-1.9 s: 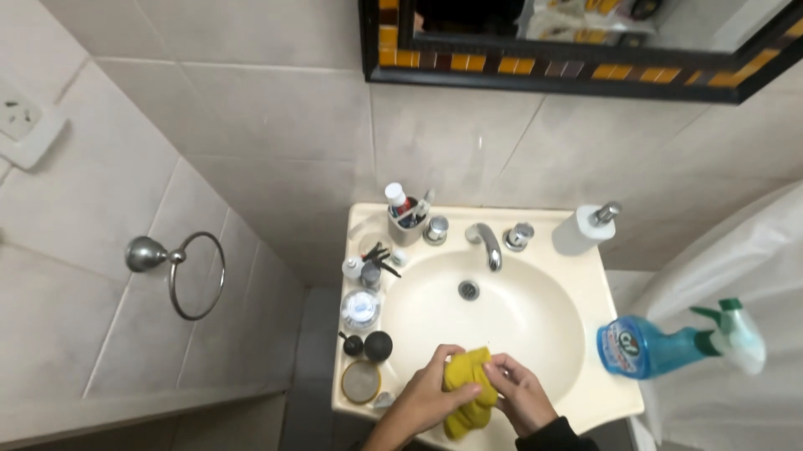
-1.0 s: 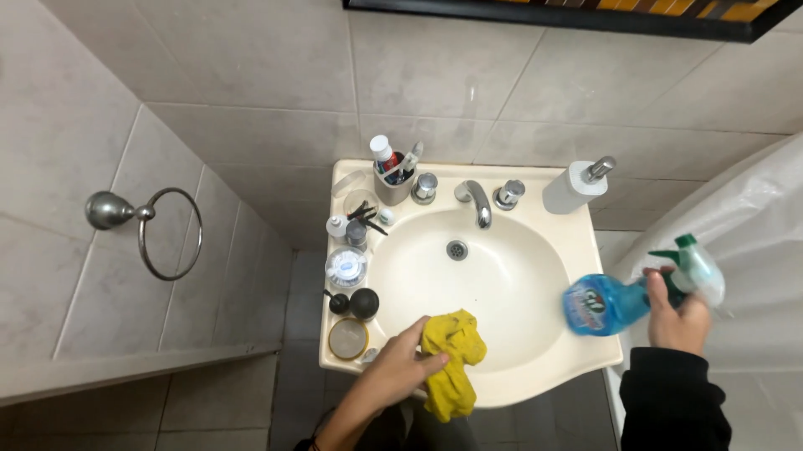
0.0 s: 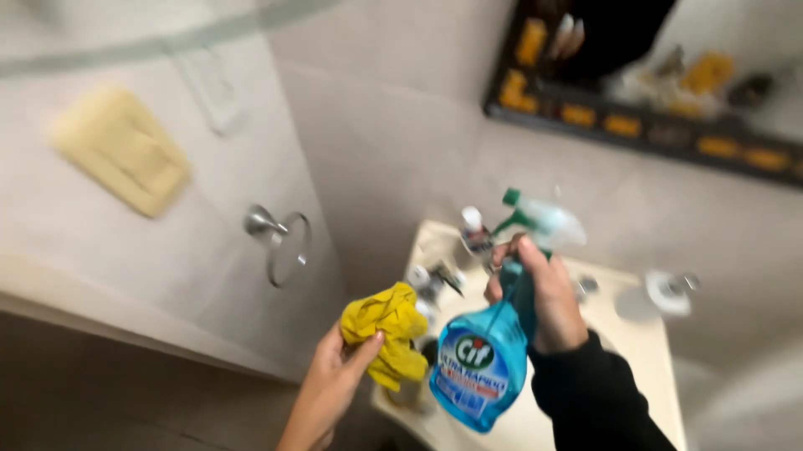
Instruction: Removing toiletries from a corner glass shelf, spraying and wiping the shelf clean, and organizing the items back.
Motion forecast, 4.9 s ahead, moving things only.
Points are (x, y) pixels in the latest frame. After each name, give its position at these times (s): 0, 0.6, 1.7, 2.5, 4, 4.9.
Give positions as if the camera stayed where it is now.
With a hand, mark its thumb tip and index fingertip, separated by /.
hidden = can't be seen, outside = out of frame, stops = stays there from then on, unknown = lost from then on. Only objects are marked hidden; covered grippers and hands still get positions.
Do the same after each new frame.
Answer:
yellow cleaning cloth: (386, 331) (232, 229) (55, 26) outside outside outside
blue Cif spray bottle: (492, 336) (408, 170) (403, 110) (495, 68) (505, 129) (552, 146)
left hand: (379, 341)/(381, 319) (240, 253)/(208, 225) (135, 65)/(151, 35) outside/(367, 2) outside (454, 15)/outside
right hand: (525, 243)/(505, 249) (383, 70)/(360, 111) outside outside outside/(460, 20) outside/(526, 16)

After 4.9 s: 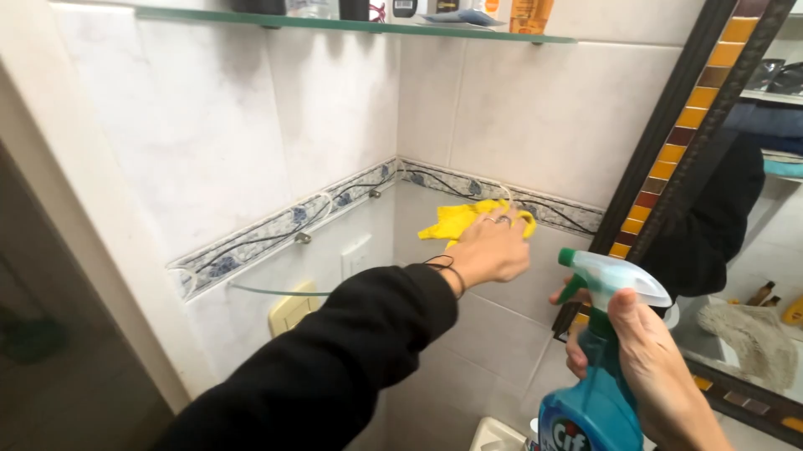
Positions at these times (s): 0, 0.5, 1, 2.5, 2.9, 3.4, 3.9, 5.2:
yellow cleaning cloth: (472, 220) (439, 236) (289, 269) (448, 229) (291, 266) (229, 278) (245, 274) outside
blue Cif spray bottle: (597, 386) (593, 388) (562, 389) (561, 376) (545, 383) (564, 413) (556, 420) outside
left hand: (523, 250)/(515, 227) (466, 267)/(482, 248) (311, 275)/(319, 262) (489, 259)/(498, 240) (341, 283)/(354, 265) (271, 280)/(279, 260) (273, 281)/(275, 249) outside
right hand: (622, 276)/(576, 278) (622, 275)/(568, 287) (581, 269)/(535, 270) (583, 269)/(534, 277) (563, 265)/(513, 283) (588, 292)/(532, 298) (586, 302)/(531, 296) outside

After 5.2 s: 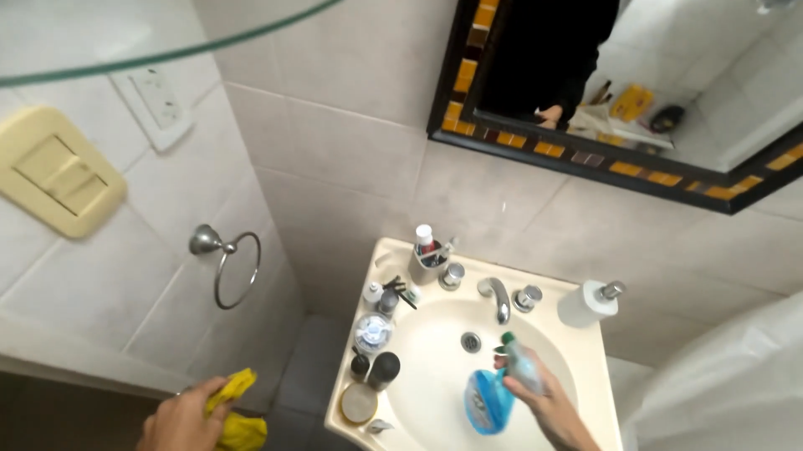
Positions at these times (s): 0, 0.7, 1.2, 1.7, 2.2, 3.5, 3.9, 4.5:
yellow cleaning cloth: (236, 411) (218, 448) (330, 445) (483, 412) (448, 389) stops
blue Cif spray bottle: (497, 391) (467, 337) stops
left hand: (227, 408)/(221, 380) (214, 437)/(208, 416) (348, 434)/(336, 411) (501, 428)/(490, 396) (372, 450)/(373, 450) (351, 349)/(353, 325) (404, 314)/(388, 291) (401, 313)/(389, 291)
right hand: (504, 378)/(503, 346) (479, 341)/(486, 309) (478, 336)/(506, 295) (502, 344)/(499, 334) (417, 382)/(418, 357) (409, 402)/(398, 359) (404, 404)/(399, 361) (416, 393)/(406, 350)

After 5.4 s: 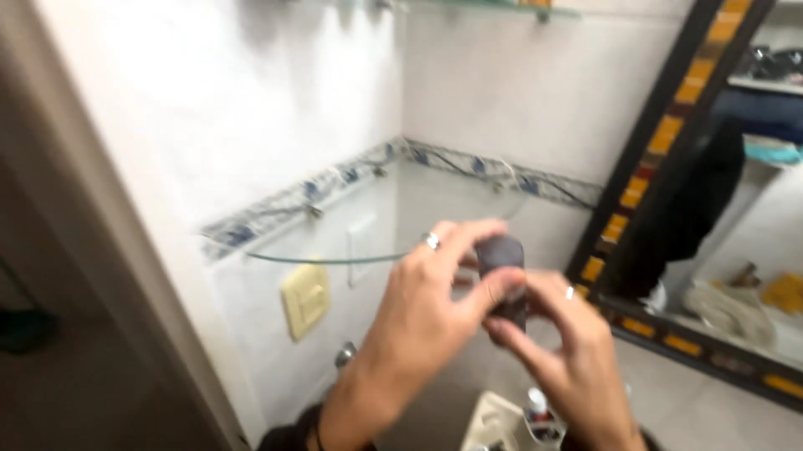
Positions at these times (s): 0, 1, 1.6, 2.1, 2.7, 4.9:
small dark can with gray cap: (502, 278) (419, 139) (415, 136) (399, 131) stops
black Rexona deodorant can: outside outside outside outside outside (460, 136)
left hand: (520, 283)/(504, 228) (362, 197)/(375, 197) (352, 204)/(365, 201) (396, 294)/(407, 287) outside unknown
right hand: (490, 335)/(502, 289) (413, 150)/(423, 130) (425, 158)/(428, 160) (448, 173)/(451, 169) outside (451, 144)/(465, 124)

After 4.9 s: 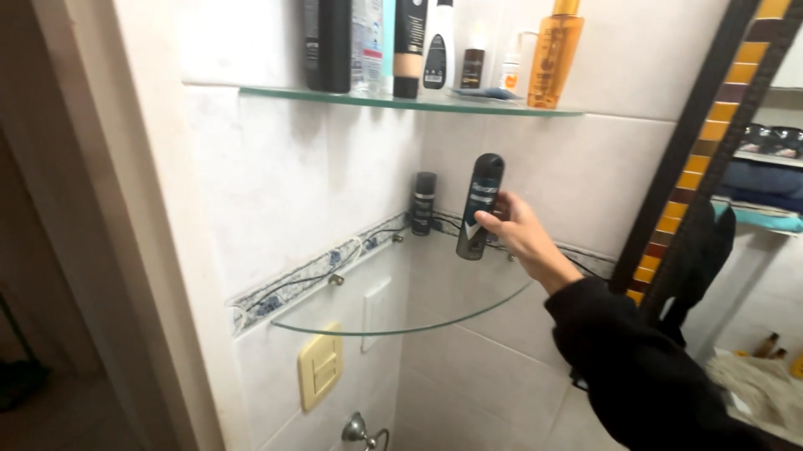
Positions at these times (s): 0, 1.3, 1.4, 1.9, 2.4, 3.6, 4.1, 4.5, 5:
black Rexona deodorant can: (479, 207) (452, 191) stops
brown pump bottle: hidden hidden hidden outside outside outside outside outside (472, 397)
right hand: (470, 214)/(482, 193) (464, 226)/(474, 235) (484, 244)/(490, 246) outside outside outside outside outside (487, 429)/(481, 371)

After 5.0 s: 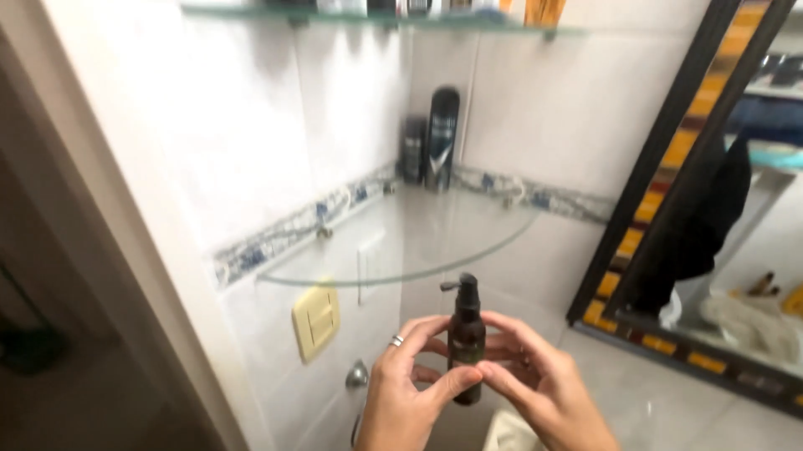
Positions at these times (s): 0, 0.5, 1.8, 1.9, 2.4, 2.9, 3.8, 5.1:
brown pump bottle: (465, 345) (430, 212) (473, 165) (472, 164) (469, 161) hidden hidden hidden
left hand: (481, 376)/(459, 322) (455, 237)/(437, 227) (476, 289)/(482, 258) (475, 289)/(481, 259) (474, 299)/(481, 271) (474, 398)/(477, 392) outside outside
right hand: (481, 373)/(475, 319) (461, 222)/(439, 199) (477, 172)/(484, 154) (479, 173)/(485, 158) (475, 179)/(495, 169) (523, 255)/(525, 260) outside outside

